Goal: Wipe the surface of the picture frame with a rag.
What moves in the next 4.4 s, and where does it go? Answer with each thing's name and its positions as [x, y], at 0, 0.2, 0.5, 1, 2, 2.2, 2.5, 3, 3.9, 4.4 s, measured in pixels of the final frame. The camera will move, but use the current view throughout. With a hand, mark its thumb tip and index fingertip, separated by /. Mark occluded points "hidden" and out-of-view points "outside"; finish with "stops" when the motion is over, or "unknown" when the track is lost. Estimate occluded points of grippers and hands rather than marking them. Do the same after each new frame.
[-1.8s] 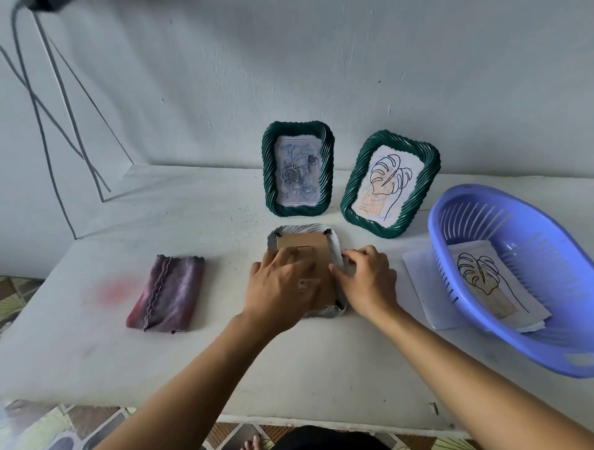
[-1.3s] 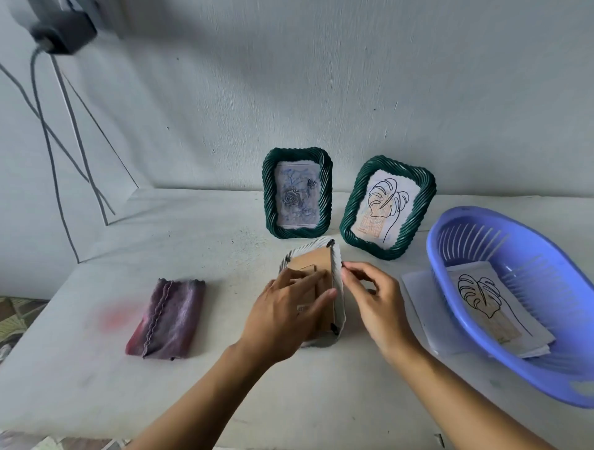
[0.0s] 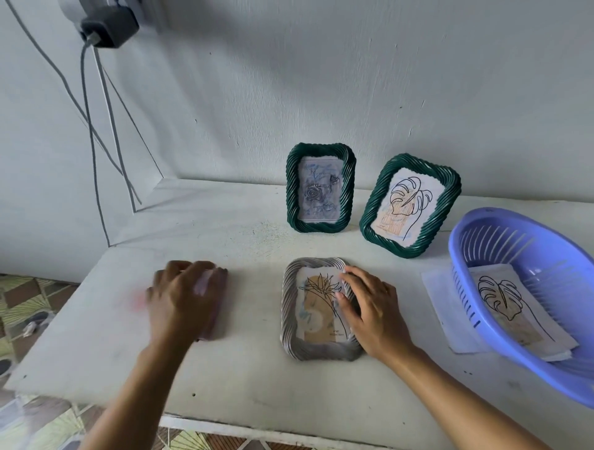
purple folded rag: [212, 304] [198, 303] [200, 305] [261, 294] [321, 285] [314, 280] [307, 284] [317, 284] [326, 277] [341, 318]
left hand: [217, 271]/[212, 268] [193, 288]/[174, 278] [198, 293]/[186, 286] [254, 279]/[249, 267] [293, 318]/[290, 281] [306, 334]/[291, 280] [309, 342]/[291, 279] stops
right hand: [340, 293]/[341, 278] [340, 293]/[342, 277] [341, 293]/[341, 275] [341, 278]/[341, 260] [320, 300]/[318, 281] [322, 297]/[314, 277] [318, 303]/[301, 295] [331, 297]/[315, 289] [343, 282]/[325, 273] [353, 320]/[340, 327]

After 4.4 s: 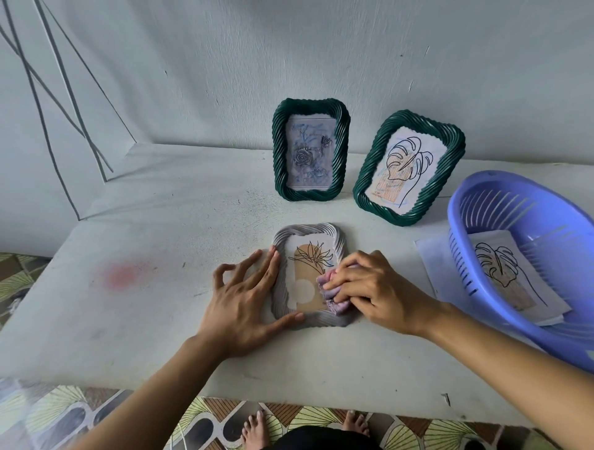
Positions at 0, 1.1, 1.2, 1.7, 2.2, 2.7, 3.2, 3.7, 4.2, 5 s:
purple folded rag: [333, 290] [336, 288] [339, 274] [288, 252] [328, 272] [340, 231] [323, 233] [278, 237] [192, 236] [191, 250]
left hand: [301, 312]/[278, 250] [301, 315]/[279, 248] [301, 314]/[279, 248] [302, 312]/[277, 248] [302, 313]/[277, 248] [303, 290]/[283, 245] [322, 219]/[324, 222] [291, 242]/[263, 203] [187, 238]/[173, 199] [172, 270]/[208, 240]
right hand: [345, 292]/[332, 299] [348, 286]/[333, 297] [345, 274]/[332, 284] [302, 255]/[288, 249] [337, 274]/[322, 277] [342, 227]/[337, 214] [339, 228]/[343, 213] [292, 231]/[302, 222] [332, 245]/[333, 228] [338, 243]/[349, 237]

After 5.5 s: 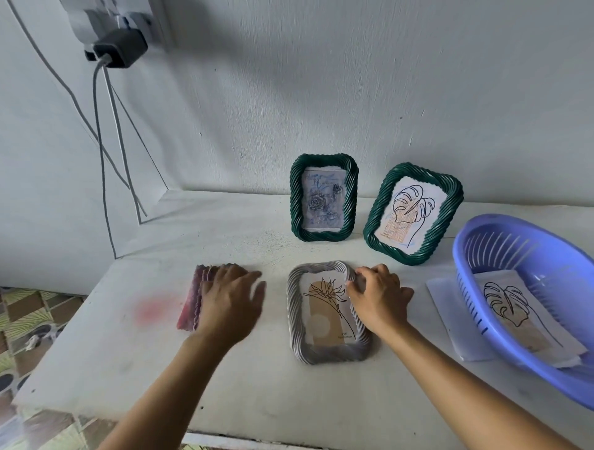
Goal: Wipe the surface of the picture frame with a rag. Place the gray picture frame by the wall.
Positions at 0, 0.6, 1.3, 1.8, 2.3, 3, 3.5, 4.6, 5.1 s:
gray woven picture frame: [328, 312] [320, 290] [238, 212] [231, 180] [233, 195] [237, 203] stops
green woven picture frame: [323, 198] [323, 198] [323, 198] [323, 198] [323, 198] [323, 198] [323, 198] [324, 202] [334, 263]
left hand: [261, 282]/[259, 276] [287, 286]/[277, 253] [209, 217]/[204, 190] [209, 198]/[199, 170] [211, 211]/[197, 179] [212, 217]/[202, 187] [211, 214]/[194, 188] [296, 205]/[293, 177] [298, 253]/[294, 224]
right hand: [349, 278]/[356, 273] [346, 267]/[350, 248] [269, 202]/[271, 178] [264, 180]/[263, 156] [263, 195]/[266, 172] [266, 196]/[265, 180] [263, 197]/[274, 173] [353, 190]/[357, 166] [366, 233]/[366, 211]

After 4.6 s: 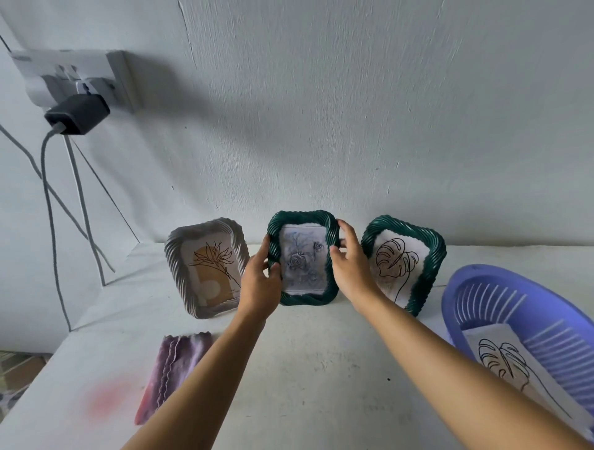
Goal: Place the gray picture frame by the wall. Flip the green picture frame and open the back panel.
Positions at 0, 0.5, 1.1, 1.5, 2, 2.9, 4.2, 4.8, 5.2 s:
green woven picture frame: [303, 257] [316, 334] [332, 387] [359, 391] [342, 394] [310, 405] [314, 409] stops
brown cardboard back panel: hidden hidden hidden hidden [355, 410] [308, 397] stops
left hand: [273, 264]/[269, 233] [274, 326]/[270, 291] [290, 375]/[287, 334] [319, 389]/[314, 366] [302, 343]/[320, 337] [263, 390]/[273, 358] [294, 378]/[277, 336] [278, 414]/[283, 375] [280, 444]/[283, 389]
right hand: [333, 245]/[335, 219] [349, 300]/[347, 276] [367, 352]/[366, 325] [375, 348]/[376, 332] [332, 331]/[327, 330] [321, 384]/[314, 364] [331, 361]/[330, 331] [341, 408]/[332, 393] [343, 436]/[333, 411]

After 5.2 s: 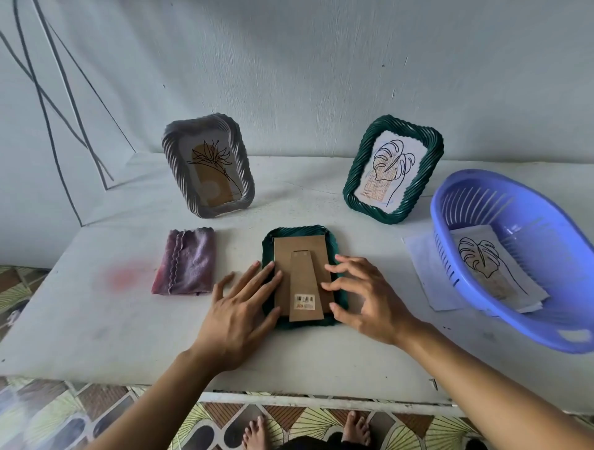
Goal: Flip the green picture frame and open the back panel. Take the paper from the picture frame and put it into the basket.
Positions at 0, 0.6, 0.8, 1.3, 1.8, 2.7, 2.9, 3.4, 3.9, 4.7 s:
brown cardboard back panel: [303, 276] [303, 276] [303, 276] [307, 276] [307, 271] [232, 243] [237, 257] [214, 242] [183, 249] [172, 261]
white paper sheet: hidden hidden hidden hidden hidden [234, 307] [234, 307] [234, 307] [234, 307] [234, 293]
left hand: [277, 305]/[280, 269] [271, 304]/[281, 271] [277, 286]/[282, 272] [323, 272]/[302, 252] [311, 264]/[309, 248] [220, 233]/[233, 209] [229, 245]/[241, 224] [205, 232]/[214, 214] [173, 238]/[184, 218] [165, 252]/[176, 234]
right hand: [331, 303]/[323, 286] [345, 297]/[325, 289] [343, 293]/[323, 286] [341, 263]/[335, 245] [340, 269]/[330, 252] [344, 271]/[330, 255] [345, 270]/[332, 253] [304, 254]/[296, 246] [227, 278]/[250, 268] [229, 273]/[237, 255]

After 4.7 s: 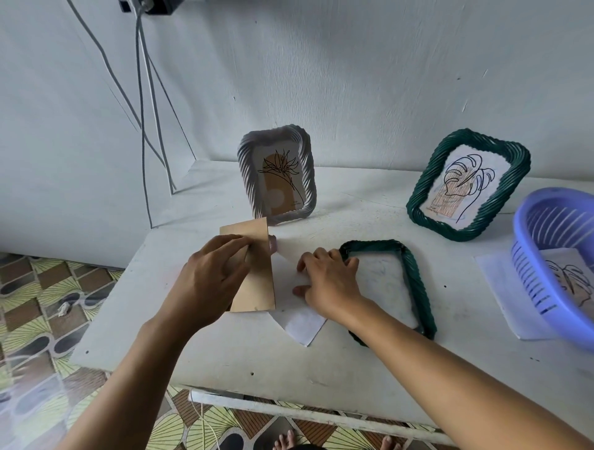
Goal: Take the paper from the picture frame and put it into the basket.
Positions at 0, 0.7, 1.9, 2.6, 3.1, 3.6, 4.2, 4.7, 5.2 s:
brown cardboard back panel: [248, 266] [247, 279] [321, 282] stops
white paper sheet: [292, 302] [293, 296] [391, 263] [431, 244] [460, 269] [525, 286] [523, 295] [517, 295] [517, 295]
purple plastic basket: [562, 267] [562, 267] [562, 267] [562, 267] outside outside outside outside [589, 288]
left hand: [245, 258]/[252, 240] [247, 280]/[254, 257] [335, 272]/[327, 280] [406, 225]/[409, 220] [439, 250]/[439, 242] [493, 264]/[494, 253] [510, 284]/[498, 276] [514, 300]/[499, 281] [508, 304]/[488, 288]
right hand: [294, 282]/[302, 264] [305, 278]/[297, 258] [418, 260]/[414, 248] [463, 242]/[467, 221] [523, 280]/[523, 245] [581, 255]/[572, 224] [562, 261]/[556, 227] [547, 265]/[538, 232] [531, 270]/[535, 238]

